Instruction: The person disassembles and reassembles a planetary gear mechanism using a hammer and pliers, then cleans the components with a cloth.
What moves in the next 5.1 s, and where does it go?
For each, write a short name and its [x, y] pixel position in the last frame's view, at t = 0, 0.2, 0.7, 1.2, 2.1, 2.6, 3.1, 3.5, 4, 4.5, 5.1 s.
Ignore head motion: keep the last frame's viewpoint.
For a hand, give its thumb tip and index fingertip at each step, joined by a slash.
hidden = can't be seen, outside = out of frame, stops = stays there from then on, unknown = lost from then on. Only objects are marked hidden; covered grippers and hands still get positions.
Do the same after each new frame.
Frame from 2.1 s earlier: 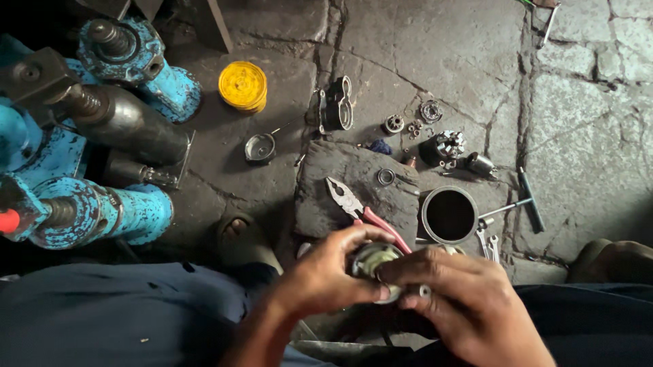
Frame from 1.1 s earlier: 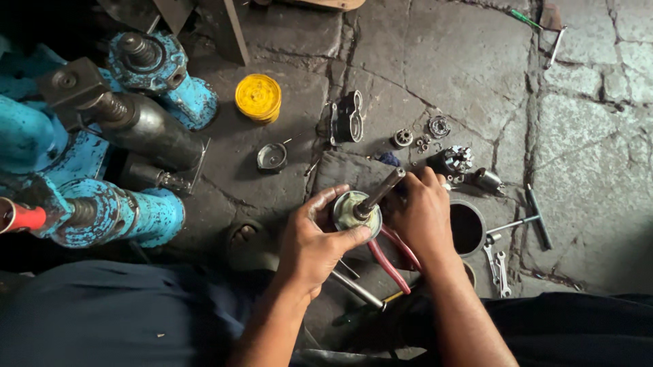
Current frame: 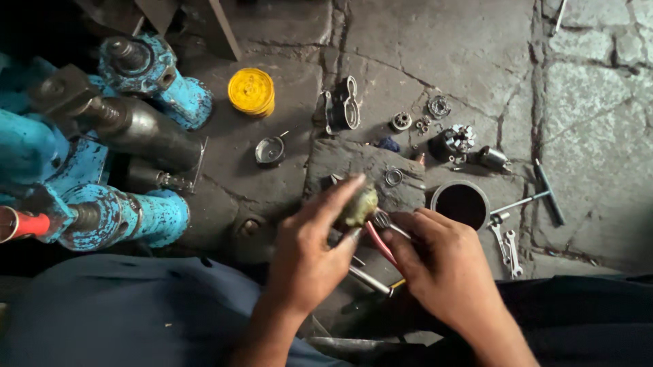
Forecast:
planetary gear assembly with steel shaft: [360, 207] [364, 199] [372, 200] [375, 203] [375, 202] [378, 197] [365, 237] [350, 226] [299, 180] [362, 190] [367, 184]
red-handled pliers: [373, 233] [373, 233] [373, 233] [373, 233] [373, 233] [373, 233] [371, 225] [369, 219] [367, 213] [425, 193] [404, 192]
left hand: [358, 227]/[358, 174] [357, 223]/[357, 167] [371, 226]/[356, 166] [369, 229]/[363, 169] [367, 226]/[370, 176] [355, 216]/[328, 156] [410, 290]/[358, 185] [391, 264]/[341, 179] [336, 192]/[280, 142] [393, 212]/[358, 153] [392, 209]/[364, 151]
right hand: [396, 242]/[391, 220] [397, 235]/[396, 219] [394, 232]/[404, 217] [403, 231]/[409, 218] [397, 225]/[399, 218] [418, 218]/[417, 210] [381, 239]/[388, 233] [366, 235]/[369, 221] [374, 257]/[390, 204] [415, 235]/[433, 208] [406, 240]/[416, 162]

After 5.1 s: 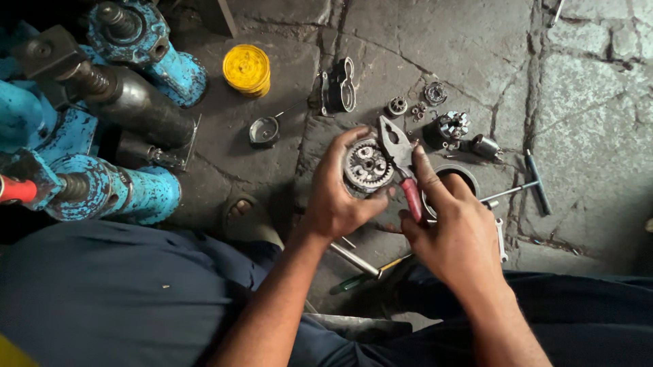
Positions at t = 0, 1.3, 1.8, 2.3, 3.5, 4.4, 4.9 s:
planetary gear assembly with steel shaft: [368, 166] [364, 162] [365, 163] [370, 167] [370, 168] [334, 155] [376, 184]
red-handled pliers: [406, 175] [401, 183] [406, 181] [416, 182] [403, 195] [382, 204] [365, 176]
left hand: [393, 192]/[367, 131] [392, 195]/[354, 129] [395, 192]/[363, 132] [388, 195]/[370, 132] [344, 144]/[369, 134] [321, 144]/[351, 130] [342, 154]/[393, 146]
right hand: [405, 223]/[420, 145] [400, 234]/[419, 155] [403, 231]/[424, 151] [418, 234]/[429, 157] [398, 248]/[422, 166] [388, 229]/[392, 182] [452, 194]/[449, 188]

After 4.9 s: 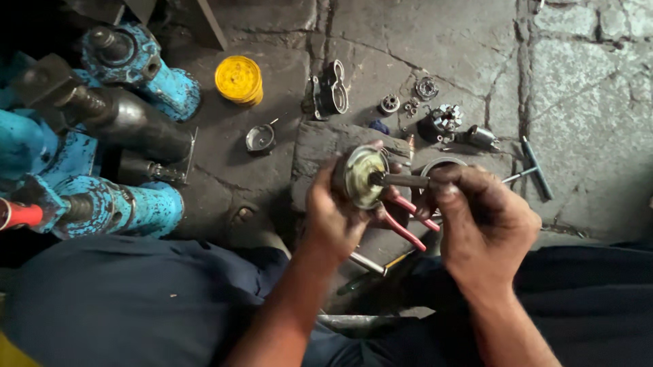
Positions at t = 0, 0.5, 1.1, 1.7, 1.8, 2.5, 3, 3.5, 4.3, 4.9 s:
planetary gear assembly with steel shaft: [365, 177] [364, 182] [389, 210] [387, 216] [385, 213] [379, 196] [372, 191] [372, 182] [387, 190] [369, 182]
left hand: [331, 150]/[381, 139] [319, 149]/[389, 161] [377, 173]/[419, 175] [376, 184]/[406, 193] [370, 180]/[406, 191] [357, 166]/[391, 169] [347, 164]/[376, 160] [340, 158]/[375, 145] [322, 164]/[386, 155] [316, 154]/[368, 145]
right hand: [439, 182]/[436, 177] [410, 208]/[411, 188] [417, 204]/[419, 187] [412, 199]/[407, 190] [412, 198]/[408, 190] [415, 190]/[404, 179] [397, 205]/[389, 173] [385, 214]/[387, 156] [362, 214]/[397, 154] [433, 213]/[448, 175]

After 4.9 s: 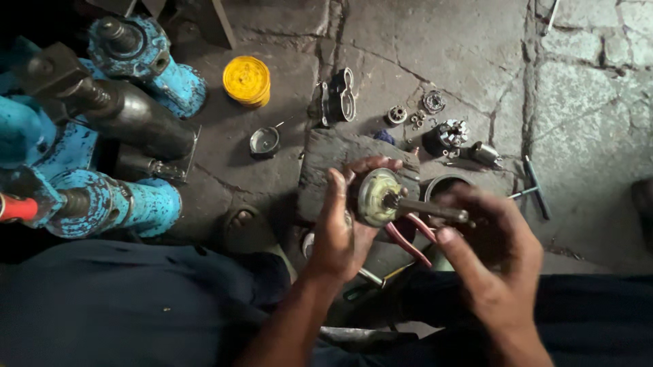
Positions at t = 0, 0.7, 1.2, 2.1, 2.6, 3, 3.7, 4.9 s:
planetary gear assembly with steel shaft: [380, 199] [386, 224] [379, 201] [369, 194] [385, 227] [386, 210] [387, 200] [382, 239]
left hand: [328, 168]/[380, 161] [421, 252]/[403, 187] [364, 176]/[395, 177] [329, 154]/[387, 171] [368, 205]/[390, 192] [374, 220]/[375, 167] [369, 221]/[377, 175] [370, 244]/[371, 190]
right hand: [444, 233]/[460, 196] [406, 254]/[399, 226] [386, 230]/[384, 233] [443, 203]/[383, 219] [396, 248]/[380, 234] [426, 217]/[414, 193] [386, 221]/[393, 177] [445, 228]/[432, 206]

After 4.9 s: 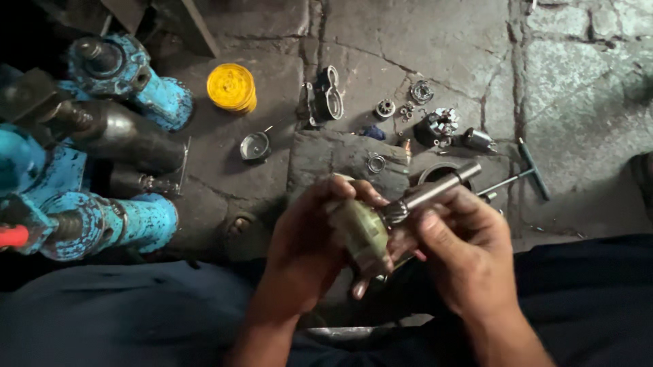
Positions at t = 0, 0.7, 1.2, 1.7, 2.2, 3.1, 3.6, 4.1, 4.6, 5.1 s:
planetary gear assembly with steel shaft: [365, 234] [372, 241] [372, 218] [351, 205] [361, 209] [387, 223] [398, 234] stops
left hand: [352, 241]/[349, 186] [369, 250]/[368, 192] [305, 183]/[371, 178] [289, 180]/[366, 165] [327, 181]/[372, 171] [349, 194]/[395, 187] [343, 190]/[397, 196] [339, 188]/[396, 196] [357, 208]/[394, 197] [380, 234]/[394, 201]
right hand: [429, 216]/[416, 196] [399, 252]/[406, 222] [392, 243]/[408, 220] [394, 239]/[408, 224] [382, 241]/[391, 212] [435, 238]/[422, 231] [445, 226]/[437, 210] [450, 220]/[440, 209] [449, 225]/[435, 206] [443, 228]/[433, 202]

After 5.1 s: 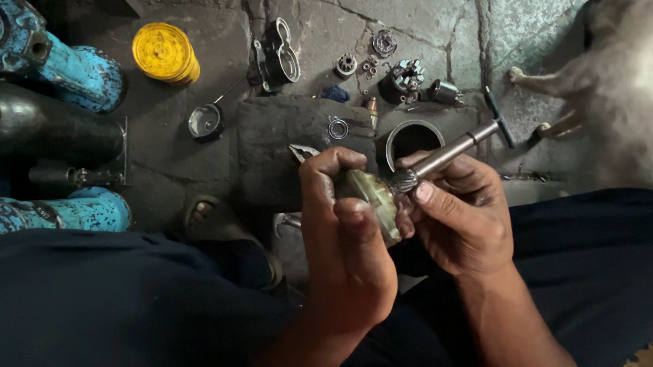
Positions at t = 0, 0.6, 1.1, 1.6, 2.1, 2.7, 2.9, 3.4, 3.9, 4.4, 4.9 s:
planetary gear assembly with steel shaft: [375, 203] [372, 204] [372, 204] [368, 204] [370, 203] [370, 203] [370, 203] [369, 205] [368, 204] [367, 202] [347, 199]
left hand: [354, 201]/[367, 164] [371, 229]/[361, 168] [365, 225]/[358, 165] [359, 219]/[359, 169] [361, 218]/[359, 170] [357, 220]/[352, 165] [350, 212]/[360, 164] [350, 211]/[361, 163] [295, 171]/[365, 161] [310, 160]/[372, 162] [309, 166]/[355, 161]
right hand: [422, 190]/[408, 163] [416, 196]/[402, 168] [426, 187]/[400, 168] [415, 195]/[399, 167] [420, 192]/[400, 168] [418, 193]/[400, 169] [421, 195]/[403, 169] [414, 192]/[398, 170] [407, 209]/[405, 193] [401, 213]/[405, 193] [380, 211]/[376, 199]

